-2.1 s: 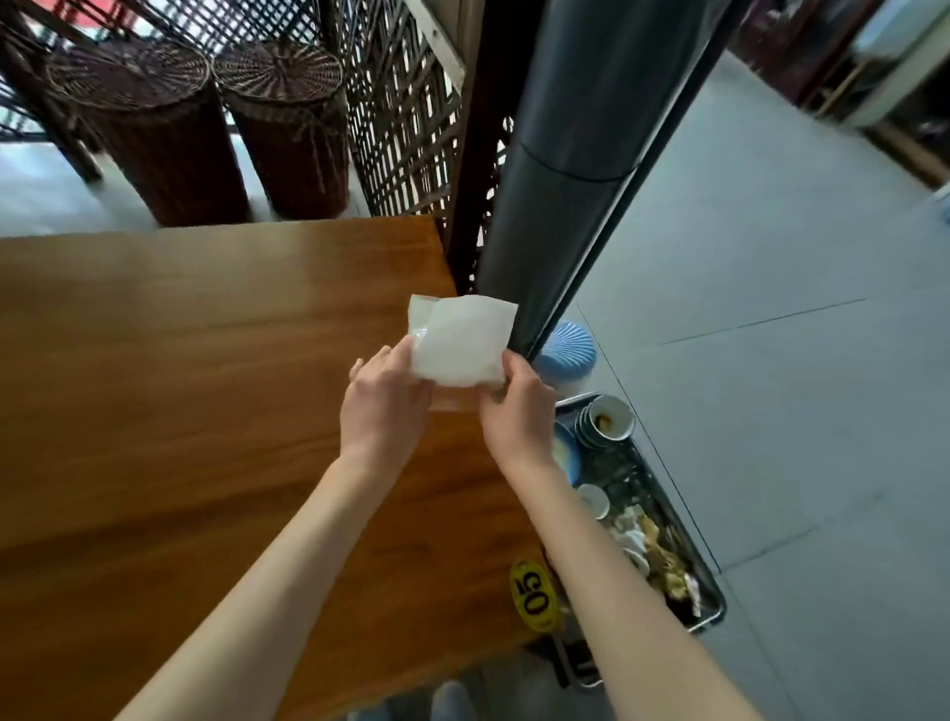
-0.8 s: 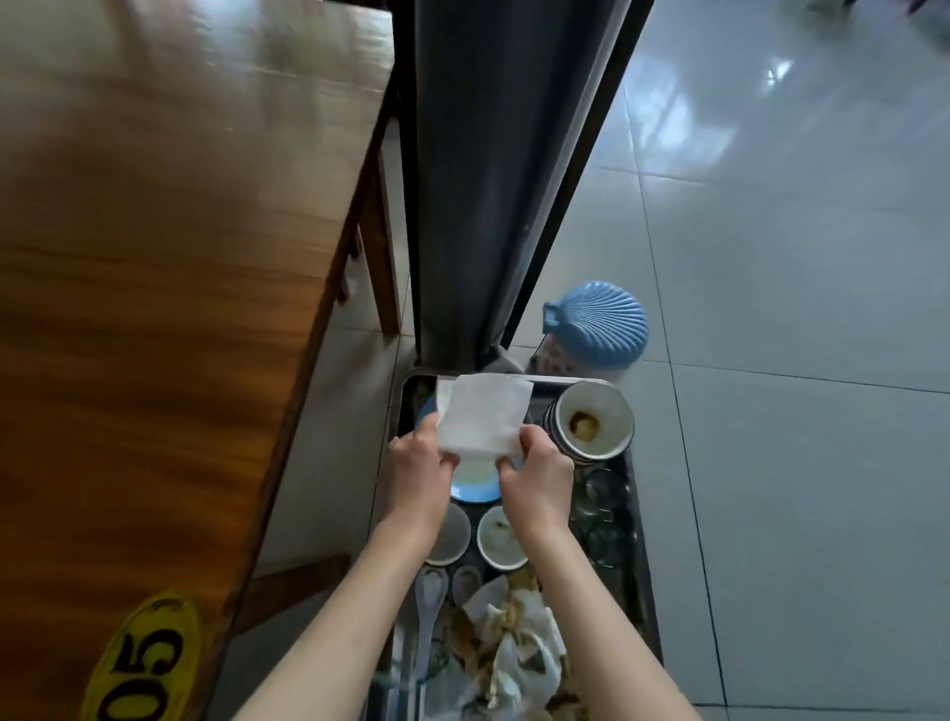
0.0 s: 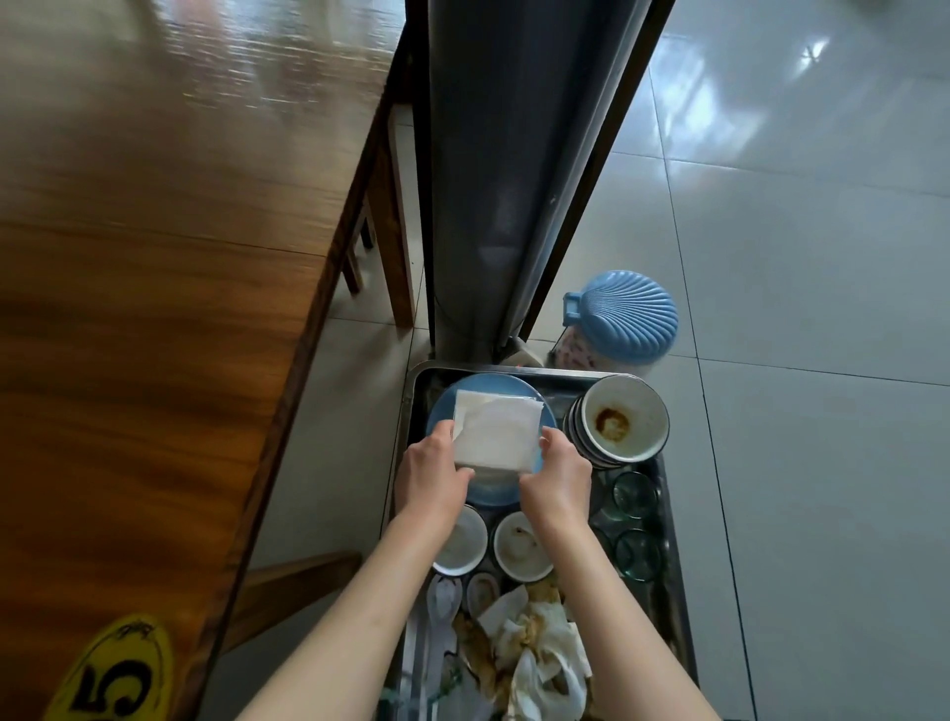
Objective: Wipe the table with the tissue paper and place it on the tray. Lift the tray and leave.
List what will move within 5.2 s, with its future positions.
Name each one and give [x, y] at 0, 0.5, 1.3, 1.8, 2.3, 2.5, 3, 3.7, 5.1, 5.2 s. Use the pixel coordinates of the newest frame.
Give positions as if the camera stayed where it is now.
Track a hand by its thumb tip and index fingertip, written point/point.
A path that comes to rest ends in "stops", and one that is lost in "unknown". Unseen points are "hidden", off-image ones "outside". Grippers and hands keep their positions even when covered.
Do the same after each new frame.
left hand: [471, 467]/[453, 426] [522, 508]/[473, 393] unknown
right hand: [529, 471]/[533, 431] [604, 533]/[640, 420] outside/[877, 717] outside/[622, 523] [594, 507]/[517, 442] [550, 486]/[492, 434] [476, 414]/[453, 377] [506, 370]/[504, 375] [511, 373]/[491, 370] [510, 373]/[491, 371]

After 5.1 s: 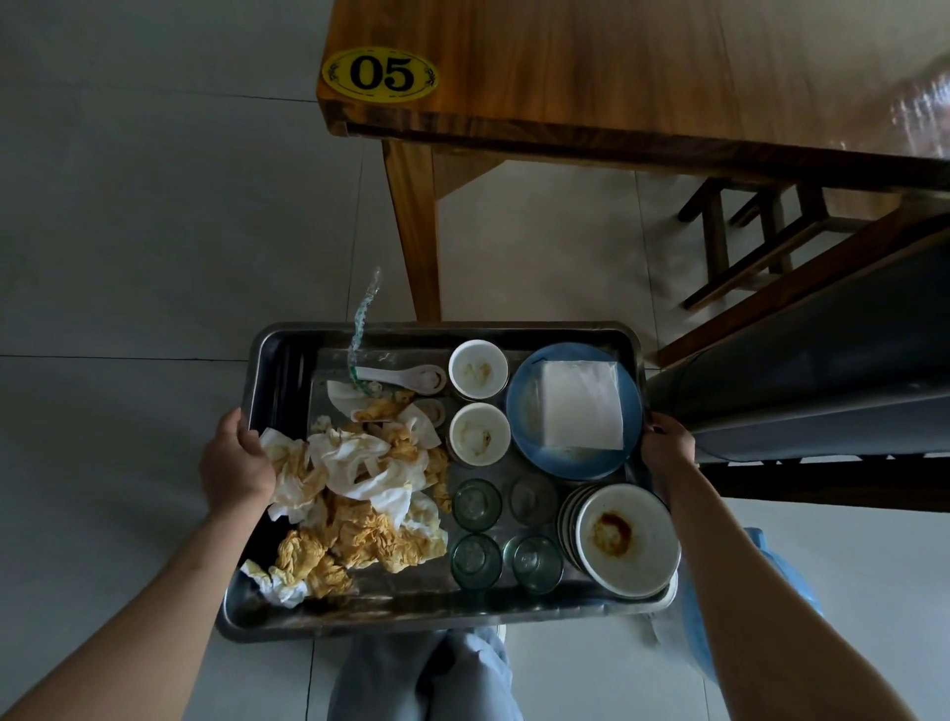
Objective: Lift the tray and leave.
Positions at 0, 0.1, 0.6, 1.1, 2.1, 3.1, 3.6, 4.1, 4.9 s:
white folded tissue paper: [580, 404] [580, 404] [596, 418] [693, 436] outside hidden hidden hidden hidden
metal tray loaded with dirty dishes and used tissues: [448, 473] [449, 472] [456, 484] [464, 506] outside outside outside outside outside
left hand: [245, 429]/[236, 411] [245, 429]/[237, 411] [244, 437]/[237, 417] [164, 442]/[167, 410] [223, 418]/[256, 349] outside outside unknown
right hand: [643, 429]/[641, 411] [644, 428]/[641, 411] [662, 443]/[652, 428] [770, 474]/[742, 457] outside unknown

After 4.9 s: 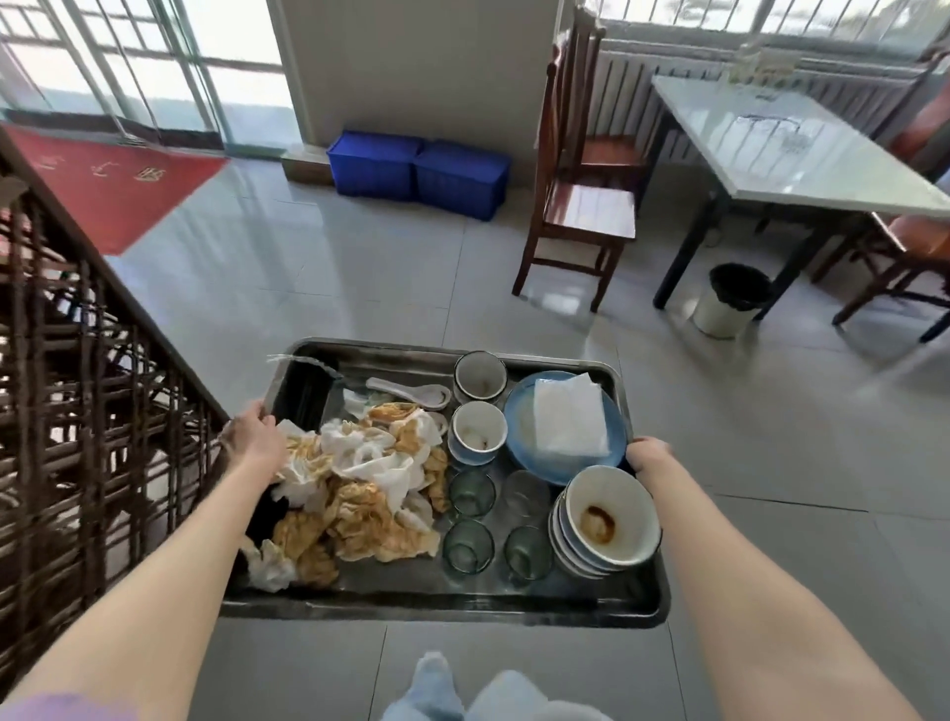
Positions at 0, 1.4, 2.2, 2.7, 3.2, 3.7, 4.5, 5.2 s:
white folded tissue paper: [570, 416] [457, 103] [460, 66] [475, 71] [485, 101] [488, 135] [487, 150] [488, 151]
metal tray loaded with dirty dishes and used tissues: [448, 479] [408, 127] [421, 81] [441, 83] [453, 110] [459, 142] [459, 156] [461, 157]
left hand: [264, 418]/[269, 413] [334, 98]/[332, 100] [368, 61]/[366, 61] [393, 64]/[391, 67] [412, 93]/[411, 96] [422, 126]/[421, 128] [424, 141]/[423, 142] [425, 142]/[424, 142]
right hand: [631, 454]/[623, 444] [482, 121]/[482, 124] [480, 81]/[482, 84] [491, 84]/[494, 87] [500, 112]/[503, 115] [501, 145]/[503, 148] [500, 159]/[503, 162] [501, 161]/[504, 164]

